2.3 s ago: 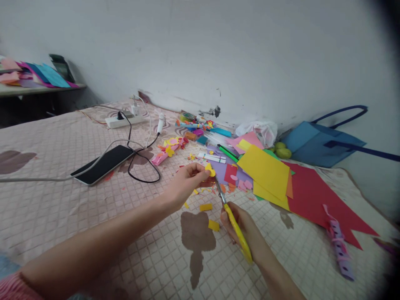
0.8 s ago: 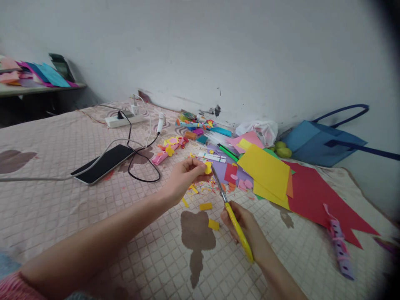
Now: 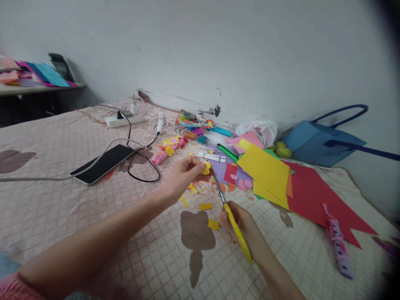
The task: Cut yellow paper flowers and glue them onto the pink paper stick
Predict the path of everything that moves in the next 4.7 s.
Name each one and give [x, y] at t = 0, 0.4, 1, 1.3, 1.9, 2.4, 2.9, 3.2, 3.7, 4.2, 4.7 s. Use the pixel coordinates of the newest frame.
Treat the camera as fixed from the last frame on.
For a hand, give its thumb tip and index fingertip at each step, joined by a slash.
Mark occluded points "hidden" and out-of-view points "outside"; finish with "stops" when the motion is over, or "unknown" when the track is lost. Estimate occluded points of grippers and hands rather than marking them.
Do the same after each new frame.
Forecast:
yellow-handled scissors: [229, 212] [229, 213] [229, 213] [229, 213] [229, 212] [229, 212] [229, 212] [229, 211] [238, 203] [246, 198] [250, 194]
small yellow paper flower: [207, 168] [207, 168] [206, 168] [206, 168] [206, 169] [207, 170] [207, 169] [207, 169] [217, 186] [222, 198] [224, 202]
left hand: [208, 165]/[203, 169] [209, 166]/[204, 170] [208, 165]/[203, 168] [208, 164]/[203, 168] [209, 166]/[204, 169] [208, 166]/[204, 170] [208, 166]/[204, 169] [207, 166]/[204, 170] [219, 183]/[213, 187] [226, 200]/[220, 198] [227, 202]/[218, 202]
right hand: [217, 213]/[224, 219] [217, 213]/[225, 220] [217, 213]/[225, 220] [218, 213]/[226, 221] [216, 213]/[225, 223] [221, 212]/[224, 224] [218, 212]/[225, 223] [219, 212]/[225, 223] [224, 204]/[229, 215] [226, 204]/[232, 206] [231, 201]/[234, 204]

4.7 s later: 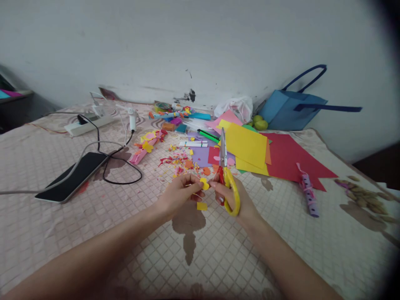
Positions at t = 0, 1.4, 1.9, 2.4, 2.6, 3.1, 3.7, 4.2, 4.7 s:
yellow-handled scissors: [227, 172] [225, 174] [214, 182] [227, 172] [227, 172] [228, 172] [222, 176] stops
left hand: [206, 184]/[200, 186] [206, 183]/[200, 188] [207, 183]/[201, 185] [203, 183]/[202, 178] [202, 183]/[202, 176] [199, 182]/[201, 175] [202, 188]/[202, 178] [205, 188]/[201, 178] [207, 187]/[200, 185]

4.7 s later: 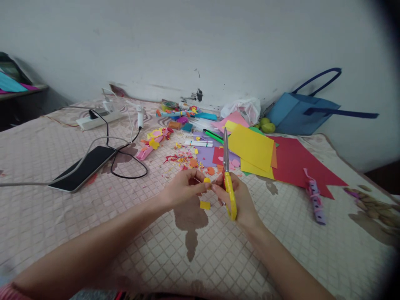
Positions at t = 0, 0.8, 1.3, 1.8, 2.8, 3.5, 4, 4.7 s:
yellow-handled scissors: [228, 177] [231, 175] [218, 189] [216, 192] [217, 193] [217, 192] [217, 187] [214, 192]
small yellow paper flower: [207, 182] [205, 178] [190, 154] stops
left hand: [212, 185]/[205, 183] [211, 180]/[203, 183] [193, 157]/[188, 160] [190, 154]/[185, 157] [188, 154]/[183, 157] [188, 154]/[183, 156] [192, 157]/[187, 160] [192, 156]/[187, 160]
right hand: [209, 186]/[218, 184] [215, 179]/[220, 186] [206, 190]/[215, 199] [204, 192]/[214, 202] [207, 195]/[215, 201] [205, 195]/[214, 201] [208, 188]/[212, 200] [202, 192]/[208, 202]

